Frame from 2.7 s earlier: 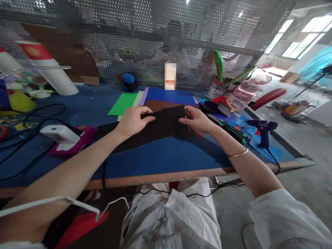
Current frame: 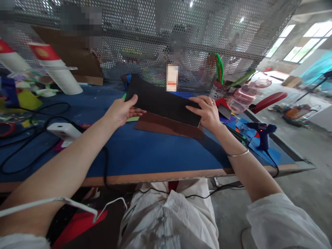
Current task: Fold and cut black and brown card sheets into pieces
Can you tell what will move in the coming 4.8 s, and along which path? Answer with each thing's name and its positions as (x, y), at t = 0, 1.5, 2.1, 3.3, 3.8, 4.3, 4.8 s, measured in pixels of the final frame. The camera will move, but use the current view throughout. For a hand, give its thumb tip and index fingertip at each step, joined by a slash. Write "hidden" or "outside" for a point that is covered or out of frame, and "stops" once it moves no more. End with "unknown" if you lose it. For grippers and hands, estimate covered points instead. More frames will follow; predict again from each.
long black card strip: (163, 103) (155, 140) (158, 123) (156, 127) (157, 125) (161, 126) (159, 128)
left hand: (141, 96)/(138, 102) (164, 122)/(161, 120) (154, 114)/(151, 99) (168, 143)/(174, 135) (168, 141)/(176, 139) (165, 142)/(170, 144) (164, 146)/(171, 144)
right hand: (194, 110)/(184, 108) (176, 125)/(169, 118) (180, 119)/(179, 122) (181, 144)/(186, 146) (179, 137)/(184, 140) (183, 138)/(188, 145) (182, 143)/(192, 148)

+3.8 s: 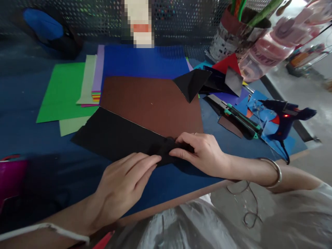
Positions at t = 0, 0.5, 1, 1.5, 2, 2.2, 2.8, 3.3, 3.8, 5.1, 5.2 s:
long black card strip: (127, 140) (135, 137) (134, 137) (134, 136) (136, 135) (137, 135) (139, 135) (139, 134) (140, 135) (143, 134) (143, 135)
left hand: (151, 165)/(164, 160) (147, 168)/(155, 171) (148, 168)/(158, 161) (158, 177)/(174, 161) (156, 176)/(176, 161) (159, 180)/(178, 170) (158, 179)/(178, 167) (162, 180)/(176, 169) (164, 184)/(177, 169) stops
right hand: (168, 151)/(177, 147) (174, 159)/(183, 160) (175, 158)/(189, 161) (177, 160)/(188, 159) (189, 168)/(200, 171) (189, 171)/(201, 172) (191, 158)/(199, 161) (191, 162)/(196, 161) (191, 167)/(196, 165) (195, 165)/(194, 166) (194, 165)/(193, 165)

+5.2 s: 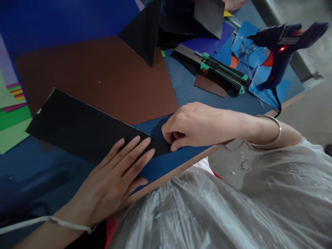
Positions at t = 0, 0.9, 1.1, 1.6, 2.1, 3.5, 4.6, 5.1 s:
long black card strip: (91, 129) (91, 129) (91, 129) (91, 132) (89, 131) (89, 138) (93, 140) (95, 142)
left hand: (143, 172)/(155, 152) (150, 177)/(157, 148) (151, 181)/(156, 148) (155, 192)/(154, 149) (158, 196)/(153, 148) (157, 191)/(154, 149) (125, 207)/(114, 172) (159, 196)/(155, 166)
right hand: (172, 144)/(171, 144) (172, 149)/(173, 143) (173, 150)/(174, 141) (180, 139)/(177, 144) (166, 169)/(166, 162) (164, 169)/(160, 162) (172, 161)/(161, 159) (170, 163)/(162, 159)

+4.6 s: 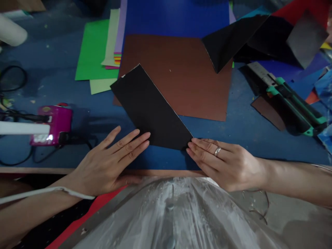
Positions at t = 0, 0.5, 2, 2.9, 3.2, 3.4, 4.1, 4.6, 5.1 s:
long black card strip: (149, 111) (152, 113) (147, 111) (147, 107) (151, 107) (149, 109) (145, 109) (142, 113) (137, 115)
left hand: (143, 174)/(151, 143) (175, 183)/(182, 156) (166, 177)/(166, 159) (158, 176)/(160, 161) (158, 172)/(159, 160) (159, 171)/(160, 161) (159, 178)/(156, 160) (149, 161)/(147, 159) (149, 154)/(152, 155)
right hand: (200, 160)/(189, 153) (198, 161)/(189, 153) (183, 162)/(177, 152) (205, 162)/(198, 156) (213, 163)/(205, 157) (219, 165)/(208, 158) (178, 160)/(176, 153) (201, 154)/(191, 145) (186, 144)/(176, 135)

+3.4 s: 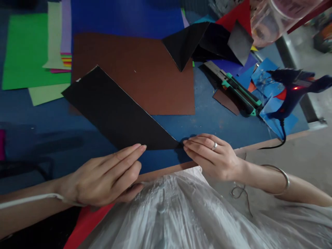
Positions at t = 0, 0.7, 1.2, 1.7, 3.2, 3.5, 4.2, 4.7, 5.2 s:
long black card strip: (117, 114) (111, 115) (108, 120) (101, 123) (132, 120) (132, 114) (134, 114) (132, 114) (132, 110)
left hand: (139, 178)/(138, 166) (139, 184)/(133, 166) (125, 169)/(123, 168) (123, 162)/(128, 162) (124, 155)/(120, 155) (123, 146)/(121, 143) (122, 146)/(125, 145) (123, 158)/(144, 150) (123, 157)/(146, 149)
right hand: (195, 155)/(185, 152) (156, 161)/(154, 155) (178, 149)/(168, 143) (162, 143)/(152, 136) (160, 148)/(161, 145) (158, 135)/(155, 127) (155, 133)/(155, 120) (154, 132)/(160, 109) (163, 155)/(146, 145)

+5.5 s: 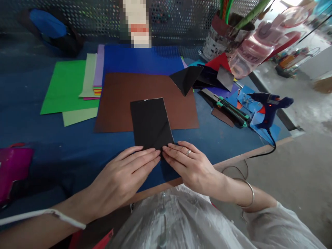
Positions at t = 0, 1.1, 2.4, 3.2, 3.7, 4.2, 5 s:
long black card strip: (151, 124) (152, 128) (156, 125) (156, 125) (158, 126) (157, 134) (154, 135)
green and black utility knife: (227, 107) (227, 107) (227, 107) (227, 107) (227, 107) (234, 108) (213, 128)
left hand: (146, 168)/(162, 160) (139, 177)/(149, 167) (170, 169)/(183, 144) (171, 164)/(173, 125) (171, 153)/(176, 120) (174, 150)/(173, 126) (147, 164)/(155, 157)
right hand: (176, 164)/(162, 156) (183, 163)/(171, 161) (191, 162)/(178, 156) (190, 163)/(178, 155) (235, 123)/(221, 115) (236, 118)/(234, 103) (177, 169)/(183, 163)

